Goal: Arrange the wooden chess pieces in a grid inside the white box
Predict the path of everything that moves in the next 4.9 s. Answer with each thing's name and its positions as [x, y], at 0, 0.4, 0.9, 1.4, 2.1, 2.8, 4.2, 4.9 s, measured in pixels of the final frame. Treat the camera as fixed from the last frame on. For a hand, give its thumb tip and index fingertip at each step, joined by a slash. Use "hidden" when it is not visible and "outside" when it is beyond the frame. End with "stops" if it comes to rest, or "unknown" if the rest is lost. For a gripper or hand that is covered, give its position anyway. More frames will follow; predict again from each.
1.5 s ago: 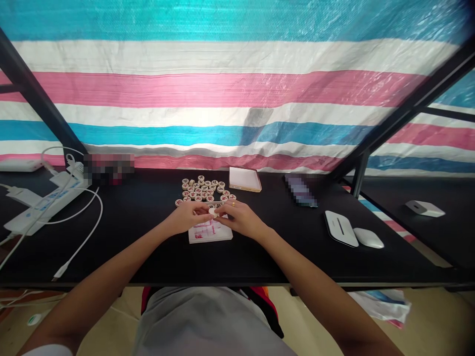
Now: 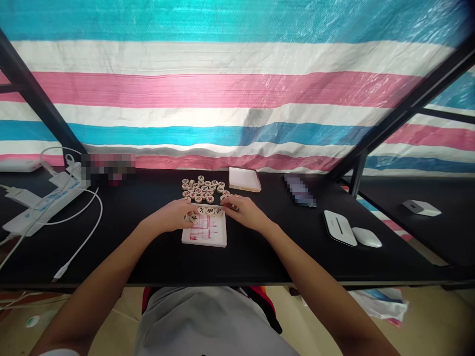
white box with pink-printed lining: [205, 226] [203, 226] [203, 226] [208, 222] [208, 222] [212, 221] stops
round wooden chess piece: [191, 217] [192, 210] [192, 209] [194, 207] [198, 206] stops
round wooden chess piece: [232, 201] [232, 199] [231, 198] [231, 199] [229, 188] [226, 192] [200, 214] [200, 214]
left hand: [192, 223]/[197, 218] [194, 209]/[191, 195] [195, 220]/[192, 195] [196, 209]/[187, 193] [186, 211]/[178, 216] [190, 235]/[188, 237] [188, 229]/[186, 229] [190, 228]/[188, 228]
right hand: [223, 208]/[220, 207] [229, 201]/[227, 200] [232, 199]/[231, 199] [231, 209]/[229, 197] [220, 195]/[215, 192] [216, 193]/[216, 191] [237, 187]/[225, 181] [233, 188]/[224, 179]

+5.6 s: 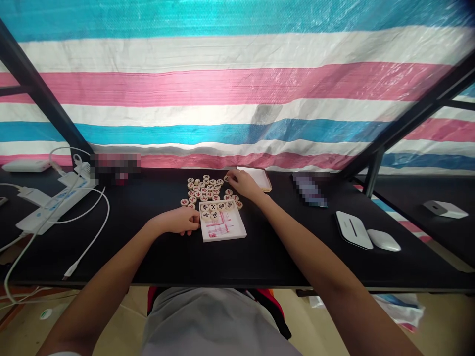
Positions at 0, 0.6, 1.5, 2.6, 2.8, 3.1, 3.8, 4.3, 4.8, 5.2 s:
white box lid: [255, 179] [255, 179] [255, 179] [270, 180] stops
round wooden chess piece: [226, 178] [225, 213] stops
round wooden chess piece: hidden hidden hidden [243, 188] [245, 193] [242, 195] [237, 194] [237, 195] [239, 192] [232, 200]
left hand: [197, 228]/[196, 230] [196, 227]/[191, 226] [205, 221]/[195, 229] [206, 221]/[195, 228] [206, 221]/[195, 227] [206, 221]/[194, 228] [206, 222]/[194, 233] [204, 222]/[193, 234] [190, 214]/[174, 215] [196, 208]/[180, 211]
right hand: [228, 178]/[226, 177] [226, 213]/[223, 214] [232, 189]/[224, 188] [248, 194]/[241, 189] [249, 202]/[245, 195] [244, 210]/[242, 196] [233, 201]/[234, 196] [237, 198]/[235, 195] [240, 193]/[240, 194] [235, 207]/[233, 202]

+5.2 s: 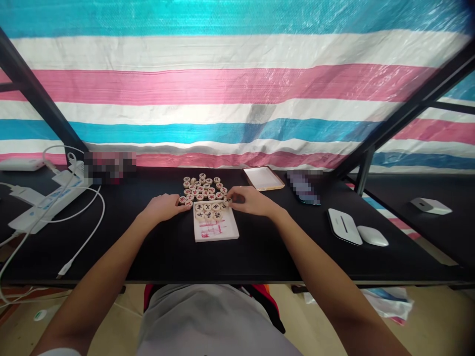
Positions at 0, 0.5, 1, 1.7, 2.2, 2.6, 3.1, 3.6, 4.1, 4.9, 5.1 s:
round wooden chess piece: [228, 199] [227, 205] [227, 210] stops
round wooden chess piece: [186, 179] [186, 179] [186, 179] [186, 179] [186, 179] [186, 179] [186, 179] [186, 179] [191, 179] [205, 208] [210, 212]
left hand: [192, 206]/[176, 210] [191, 210]/[181, 219] [197, 212]/[186, 222] [200, 215]/[188, 222] [200, 214]/[189, 221] [180, 203]/[174, 207] [190, 210]/[183, 213] [188, 202]/[184, 206] [196, 180]/[195, 180] [207, 210]/[210, 211] [212, 212]/[213, 213]
right hand: [230, 204]/[229, 200] [230, 214]/[229, 213] [227, 218]/[230, 218] [220, 217]/[229, 216] [219, 213]/[227, 214] [232, 192]/[230, 194] [233, 189]/[222, 179] [232, 187]/[222, 179] [232, 187]/[225, 185] [233, 191]/[227, 189] [236, 188]/[232, 187]

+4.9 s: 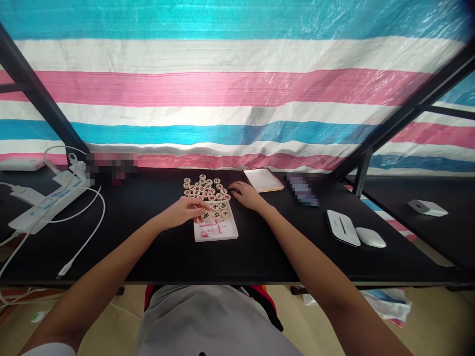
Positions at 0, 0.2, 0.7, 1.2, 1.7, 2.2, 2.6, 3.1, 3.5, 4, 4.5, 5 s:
round wooden chess piece: [206, 209] [210, 213] [213, 211] [217, 214] [217, 213] [220, 209] [238, 198] [233, 198] stops
left hand: [207, 211]/[211, 212] [212, 213]/[213, 214] [214, 210]/[213, 208] [202, 214]/[197, 218] [201, 237]/[190, 235] [189, 218]/[174, 220] [192, 209]/[180, 213] [192, 203]/[184, 208] [192, 201]/[184, 205] [193, 204]/[191, 205] [193, 213]/[197, 210] [194, 209]/[193, 210]
right hand: [233, 192]/[227, 190] [236, 189]/[232, 188] [216, 214]/[221, 219] [219, 223]/[217, 221] [220, 228]/[216, 221] [225, 215]/[218, 211] [240, 195]/[237, 201] [230, 196]/[228, 202] [228, 193]/[225, 196] [233, 192]/[228, 193] [230, 194]/[228, 197] [230, 194]/[231, 196]

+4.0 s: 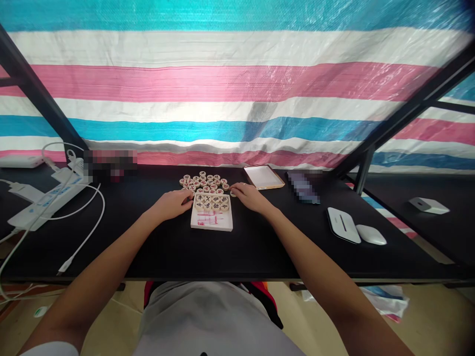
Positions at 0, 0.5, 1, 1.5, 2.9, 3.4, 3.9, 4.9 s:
round wooden chess piece: [233, 194] [232, 195] [231, 196] [214, 214] [213, 216] [214, 212] stops
left hand: [192, 202]/[191, 202] [192, 210]/[196, 207] [194, 206]/[192, 207] [215, 223]/[207, 219] [213, 223]/[210, 217] [210, 217]/[215, 213] [212, 215]/[212, 206] [211, 216]/[212, 209]
right hand: [233, 189]/[228, 190] [230, 192]/[228, 194] [230, 192]/[230, 193] [217, 222]/[213, 212] [216, 224]/[218, 216] [215, 222]/[221, 220] [217, 211]/[221, 215] [217, 219]/[212, 211]

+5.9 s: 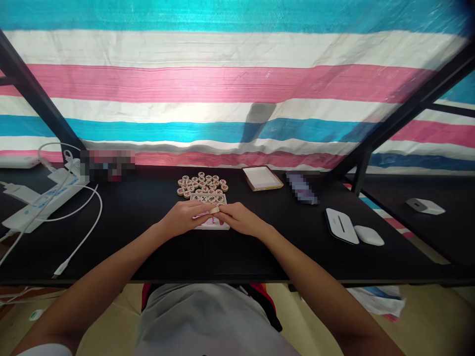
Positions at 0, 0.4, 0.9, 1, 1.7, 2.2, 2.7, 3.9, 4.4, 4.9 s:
round wooden chess piece: [215, 211] [216, 211] [214, 216] [213, 215] [197, 217] [195, 212] stops
left hand: [210, 216]/[216, 208] [211, 218]/[217, 214] [212, 222]/[216, 212] [211, 222]/[213, 213] [200, 224]/[195, 213] [197, 218]/[207, 201] [200, 207]/[203, 193] [179, 179]/[184, 179] [179, 185]/[186, 181] [182, 182]/[182, 174]
right hand: [215, 213]/[220, 224] [213, 219]/[222, 222] [216, 225]/[209, 219] [215, 224]/[208, 217] [219, 217]/[211, 213] [219, 217]/[211, 213] [219, 216]/[212, 213] stops

